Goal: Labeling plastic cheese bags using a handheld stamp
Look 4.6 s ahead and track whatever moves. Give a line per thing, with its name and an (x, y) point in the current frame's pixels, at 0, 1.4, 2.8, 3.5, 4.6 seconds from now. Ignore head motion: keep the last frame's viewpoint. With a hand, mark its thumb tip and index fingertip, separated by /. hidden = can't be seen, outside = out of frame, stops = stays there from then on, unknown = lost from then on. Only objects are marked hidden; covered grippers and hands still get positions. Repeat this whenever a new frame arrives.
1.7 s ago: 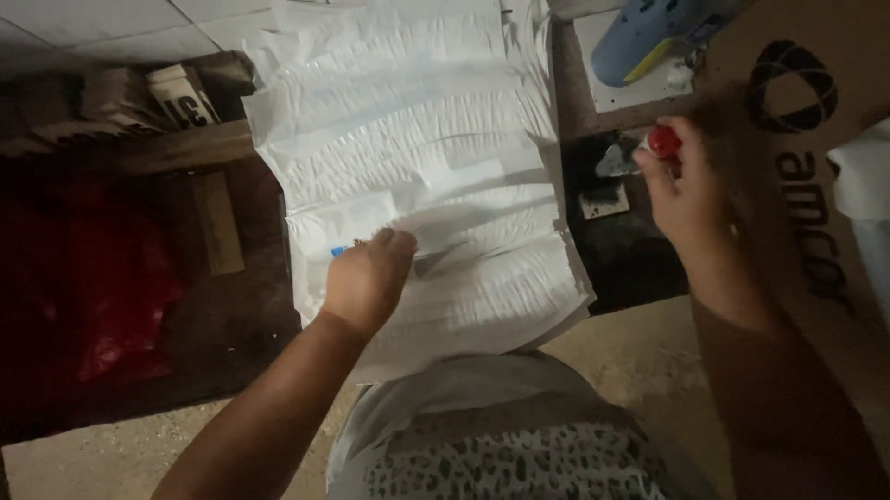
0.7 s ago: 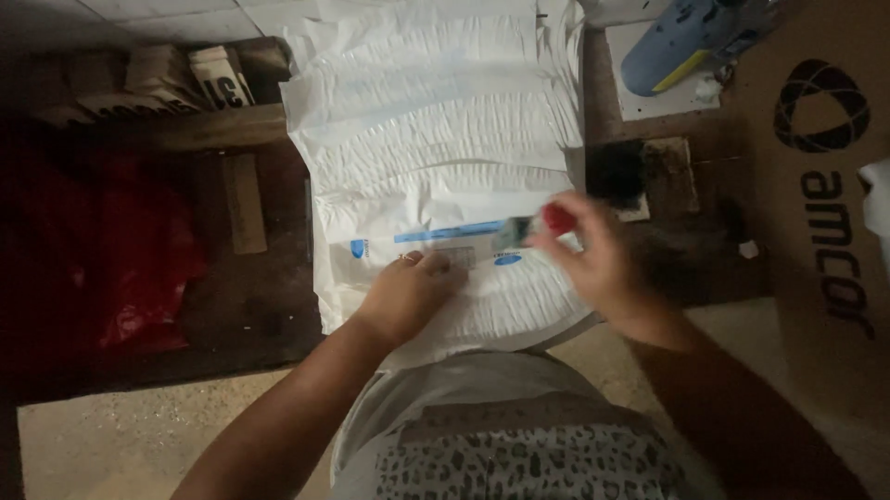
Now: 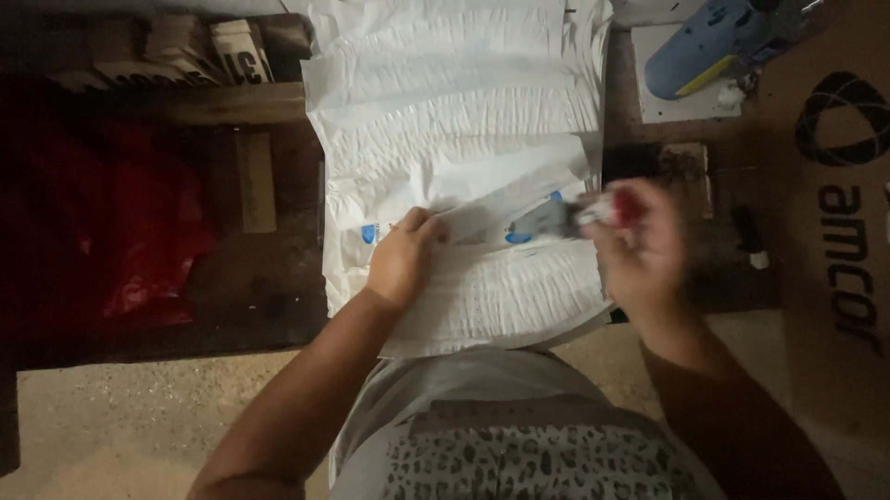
metal hand stamp with red knob: (584, 215) (643, 210) (699, 134) (667, 171) (555, 174)
white plastic cheese bag: hidden hidden hidden (469, 212) (465, 178)
left hand: (429, 237)/(443, 238) (465, 249)/(443, 243) (444, 253)/(461, 217) (435, 269)/(453, 214) (430, 186)/(431, 190)
right hand: (575, 222)/(613, 182) (678, 211)/(694, 185) (706, 140)/(737, 107) (661, 173)/(688, 147) (552, 175)/(578, 141)

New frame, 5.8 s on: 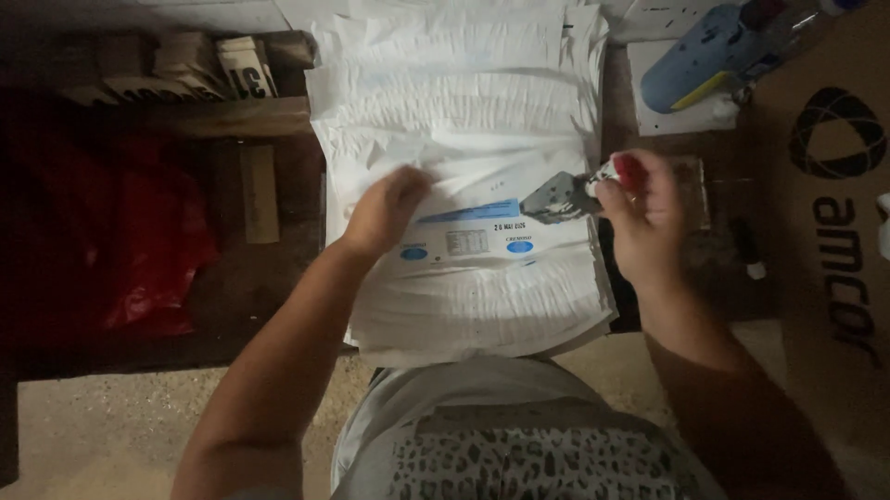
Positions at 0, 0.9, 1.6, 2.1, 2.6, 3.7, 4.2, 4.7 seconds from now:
metal hand stamp with red knob: (584, 190) (547, 222) (687, 148) (660, 182) (551, 221) (512, 230) (597, 217) (633, 235)
white plastic cheese bag: (470, 236) (470, 236) (473, 233) (478, 189) (480, 151) (463, 168) stops
left hand: (427, 189)/(429, 190) (428, 186)/(431, 192) (441, 263)/(446, 253) (446, 220)/(445, 215) (425, 143)/(422, 131) (453, 215)/(463, 197) (431, 283)/(439, 249) unknown
right hand: (604, 183)/(625, 157) (541, 233)/(564, 195) (699, 151)/(729, 123) (652, 190)/(682, 163) (546, 230)/(561, 196) (505, 247)/(522, 212) (613, 217)/(637, 186) (656, 237)/(684, 208)

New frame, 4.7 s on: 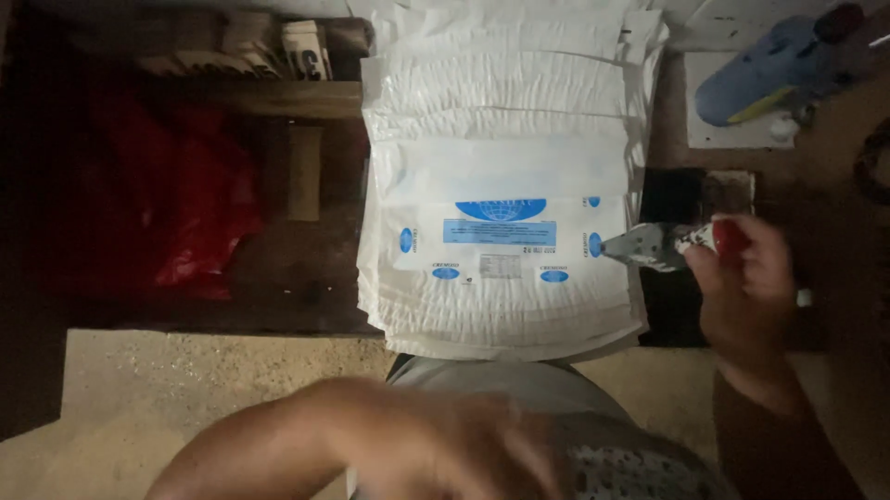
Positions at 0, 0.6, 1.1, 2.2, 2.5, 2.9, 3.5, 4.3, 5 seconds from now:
metal hand stamp with red knob: (674, 243) (707, 200) (730, 178) (553, 277) (606, 236) (738, 196) (708, 186) (645, 242) (640, 309)
white plastic cheese bag: (498, 239) (502, 236) (519, 190) (515, 168) (515, 168) (515, 168) hidden hidden hidden
white plastic cheese bag: hidden hidden (501, 257) (501, 257) (501, 257) (505, 254) (508, 154) (493, 179) hidden
right hand: (700, 247)/(733, 219) (700, 203)/(739, 176) (721, 186)/(761, 162) (544, 292)/(562, 265) (615, 237)/(631, 212) (739, 203)/(769, 176) (708, 190)/(740, 167) (654, 252)/(685, 220) (653, 323)/(690, 284)

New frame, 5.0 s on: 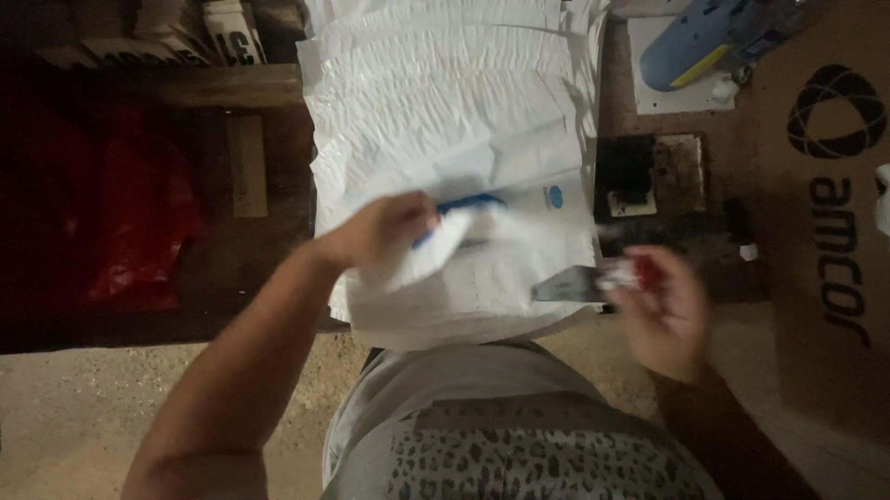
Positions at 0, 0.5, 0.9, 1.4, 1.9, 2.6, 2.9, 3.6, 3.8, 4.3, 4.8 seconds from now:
metal hand stamp with red knob: (601, 281) (520, 217) (624, 155) (656, 169) (658, 152) (605, 179) (606, 211) (524, 229) (546, 197) (689, 163) (661, 165)
white plastic cheese bag: (466, 229) (459, 163) (459, 163) hidden hidden hidden hidden hidden hidden hidden hidden
white plastic cheese bag: hidden (465, 241) (468, 234) (463, 138) (461, 156) (461, 156) (461, 156) hidden hidden hidden hidden
white plastic cheese bag: hidden hidden hidden (465, 239) (465, 239) (465, 239) (467, 238) (471, 150) (480, 142) stops
left hand: (420, 227)/(427, 225) (433, 265)/(441, 234) (422, 245)/(430, 242) (353, 103)/(342, 91) (411, 271)/(418, 237) (427, 266)/(433, 228) (453, 256)/(459, 242) (392, 148)/(391, 134) (479, 258)/(509, 231) (472, 350)/(474, 353) (429, 271)/(428, 269)
right hand: (614, 292)/(645, 251) (507, 224)/(526, 193) (638, 153)/(667, 124) (657, 173)/(680, 147) (651, 159)/(683, 129) (616, 180)/(643, 147) (619, 212)/(646, 178) (514, 241)/(532, 207) (547, 205)/(564, 171) (695, 164)/(725, 139) (660, 169)/(679, 146)

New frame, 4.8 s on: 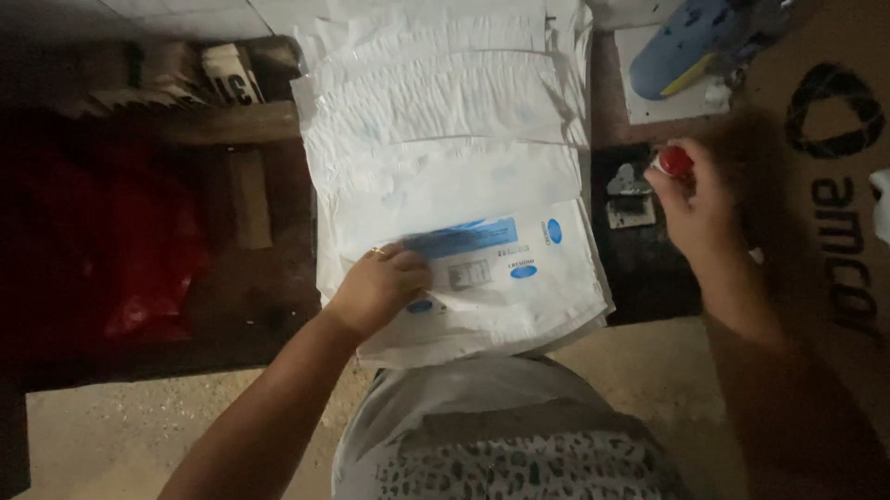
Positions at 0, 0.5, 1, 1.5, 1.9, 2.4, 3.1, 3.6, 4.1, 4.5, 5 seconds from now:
metal hand stamp with red knob: (651, 171) (572, 231) (568, 213) (517, 276) (586, 204) (673, 168) (666, 160) (522, 264) (616, 272) (597, 309) (526, 275)
white plastic cheese bag: (466, 264) (449, 157) (453, 200) hidden hidden hidden hidden hidden hidden hidden hidden
white plastic cheese bag: hidden (460, 266) (467, 278) (451, 159) (458, 192) hidden hidden hidden hidden hidden hidden
white plastic cheese bag: hidden hidden hidden (459, 274) (471, 276) (477, 204) (454, 201) (454, 201) (454, 201) (454, 201) hidden
white plastic cheese bag: hidden hidden hidden hidden hidden (466, 283) (466, 283) (466, 283) (468, 288) (468, 269) (442, 204)
left hand: (424, 289)/(424, 287) (351, 162)/(318, 134) (426, 301)/(434, 284) (336, 181)/(311, 161) (419, 322)/(437, 291) (392, 224)/(401, 222) (413, 334)/(428, 299) (404, 326)/(426, 297) (423, 313)/(441, 296) (414, 269)/(425, 265) (386, 227)/(371, 211)
right hand: (649, 175)/(667, 151) (582, 225)/(602, 192) (571, 219)/(590, 184) (512, 291)/(523, 258) (593, 205)/(613, 175) (676, 173)/(697, 148) (668, 168)/(694, 139) (518, 274)/(530, 238) (638, 278)/(657, 244) (601, 323)/(633, 277) (514, 289)/(529, 254)

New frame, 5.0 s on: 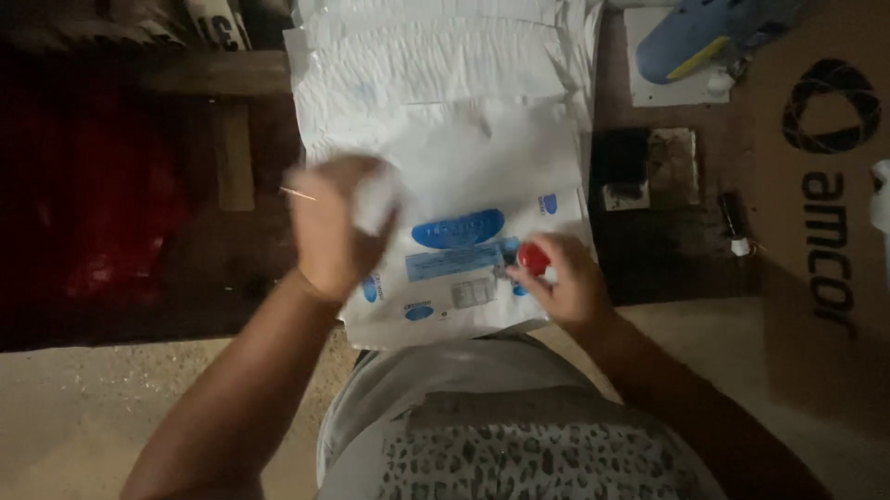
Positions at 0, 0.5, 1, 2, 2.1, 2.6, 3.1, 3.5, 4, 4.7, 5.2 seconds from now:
metal hand stamp with red knob: (523, 257) (697, 158) (647, 163) (555, 227) (610, 210) (543, 279) (586, 214) (683, 158) (650, 151) (523, 268) (615, 294)
white plastic cheese bag: (462, 271) (465, 268) (476, 237) (458, 178) (458, 178) hidden hidden hidden hidden hidden hidden
white plastic cheese bag: hidden hidden (466, 289) (465, 269) (465, 263) (453, 166) (463, 181) (463, 181) hidden hidden hidden
white plastic cheese bag: hidden hidden hidden hidden hidden (461, 270) (466, 269) (466, 269) (461, 140) (459, 193) hidden
white plastic cheese bag: hidden hidden hidden hidden hidden hidden hidden hidden (463, 263) (460, 276) (466, 231)
left hand: (388, 195)/(373, 176) (407, 304)/(417, 296) (384, 235)/(399, 241) (413, 309)/(418, 292) (415, 301)/(419, 292) (352, 175)/(343, 176) (409, 328)/(425, 290) (417, 297)/(417, 298) (351, 132)/(346, 141) (407, 320)/(408, 295) (393, 242)/(389, 249)
right hand: (510, 271)/(528, 236) (695, 171)/(739, 139) (644, 169)/(682, 140) (552, 234)/(578, 197) (611, 214)/(642, 183) (533, 295)/(551, 256) (588, 215)/(615, 181) (686, 162)/(714, 129) (644, 155)/(679, 127) (517, 285)/(533, 250) (622, 305)/(649, 268)

